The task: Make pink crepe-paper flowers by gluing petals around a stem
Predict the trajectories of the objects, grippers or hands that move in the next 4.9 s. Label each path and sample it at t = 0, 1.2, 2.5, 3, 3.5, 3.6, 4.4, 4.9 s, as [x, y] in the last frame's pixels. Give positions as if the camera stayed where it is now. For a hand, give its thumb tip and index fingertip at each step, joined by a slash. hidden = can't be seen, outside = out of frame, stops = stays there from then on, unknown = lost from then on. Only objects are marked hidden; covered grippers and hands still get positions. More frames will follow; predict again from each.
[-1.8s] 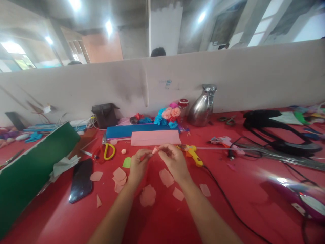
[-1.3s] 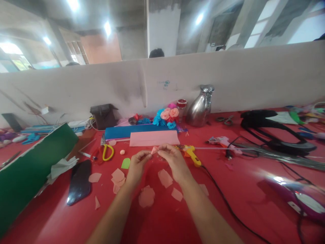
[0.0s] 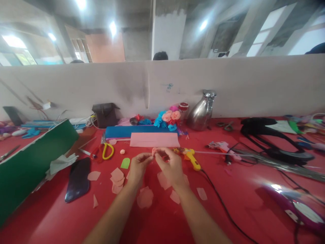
pink paper flower bud on stem: [154, 152] [155, 151] [155, 152] [154, 153] [142, 146] [138, 145] [123, 138] [136, 144]
left hand: [154, 157]/[154, 155] [154, 157]/[155, 156] [153, 157]/[154, 156] [153, 157]/[153, 156] [144, 150]/[143, 153] [140, 148]/[139, 151] [126, 143]/[126, 146] [137, 148]/[136, 152]
right hand: [157, 154]/[154, 152] [160, 152]/[158, 153] [159, 153]/[157, 151] [159, 153]/[157, 151] [164, 147]/[163, 146] [162, 148]/[162, 148] [158, 164]/[156, 165] [168, 175]/[170, 180]

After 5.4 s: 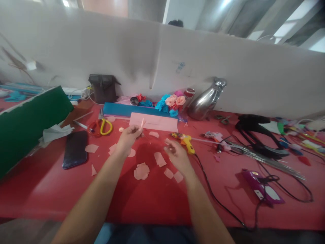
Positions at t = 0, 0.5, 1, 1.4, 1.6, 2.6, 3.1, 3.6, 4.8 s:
pink paper flower bud on stem: [142, 124] [150, 129] [151, 134] [145, 131] [146, 133] [144, 133] [145, 134] [146, 136] [140, 128]
yellow hot glue gun: [187, 143] [187, 143] [187, 143] [187, 140] [189, 134] [166, 145] [163, 145] hidden [184, 140]
pink crepe-paper petal: [168, 144] [162, 152] [154, 145] [151, 145] [149, 146] [144, 145] [144, 146] [144, 146] [152, 135]
left hand: [144, 128]/[142, 132] [152, 133]/[148, 137] [159, 142]/[155, 142] [154, 141]/[150, 141] [152, 142]/[148, 143] [144, 145]/[145, 144] [143, 146]/[145, 145] [141, 147]/[146, 147] [152, 135]/[145, 136]
right hand: [164, 148]/[163, 140] [164, 147]/[163, 148] [179, 138]/[180, 136] [186, 146]/[186, 144] [187, 142]/[187, 140] [161, 150]/[160, 147] [158, 151]/[156, 147] unknown

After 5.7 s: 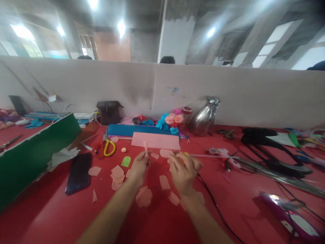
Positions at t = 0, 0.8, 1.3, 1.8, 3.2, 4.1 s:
pink paper flower bud on stem: [146, 147] [156, 147] [159, 149] [159, 149] [157, 150] [157, 152]
left hand: [152, 153]/[152, 153] [157, 156]/[155, 156] [160, 158]/[158, 159] [161, 158]/[158, 160] [156, 157]/[156, 156] [156, 159]/[155, 157]
right hand: [171, 157]/[168, 156] [165, 152]/[167, 152] [162, 152]/[163, 155] [160, 153]/[162, 152] [160, 156]/[158, 155] [161, 155]/[160, 161]

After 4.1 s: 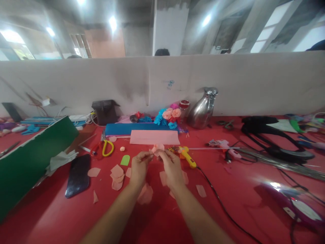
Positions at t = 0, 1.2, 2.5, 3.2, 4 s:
right hand: [159, 151]/[158, 157] [164, 146]/[160, 154] [157, 150]/[155, 149] stops

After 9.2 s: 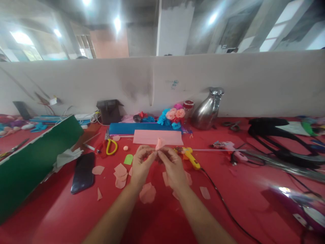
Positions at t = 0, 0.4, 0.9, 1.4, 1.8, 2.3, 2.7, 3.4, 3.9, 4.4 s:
pink paper flower bud on stem: [159, 144] [158, 145] [158, 146] [158, 146] [156, 149] [157, 150] [160, 153] [160, 151] [160, 154] [164, 159]
pink crepe-paper petal: [161, 145] [160, 145] [160, 146] [160, 146] [159, 149] [160, 149] [162, 152] [162, 151] [162, 153] [166, 161]
left hand: [155, 152]/[156, 151] [154, 151]/[154, 152] [153, 153]/[154, 152] [156, 152]/[156, 148] [156, 153]/[155, 152] [156, 153]/[156, 151] [157, 155]/[158, 154] [156, 154]/[157, 152] [158, 155]/[159, 154] [163, 160]/[166, 159]
right hand: [159, 151]/[158, 150] [157, 152]/[157, 150] [157, 153]/[156, 152] [158, 153]/[157, 151] [161, 154]/[160, 152] [163, 150]/[163, 152] [166, 148]/[162, 154] [167, 150]/[166, 149] [164, 151]/[163, 152] [168, 155]/[164, 154]

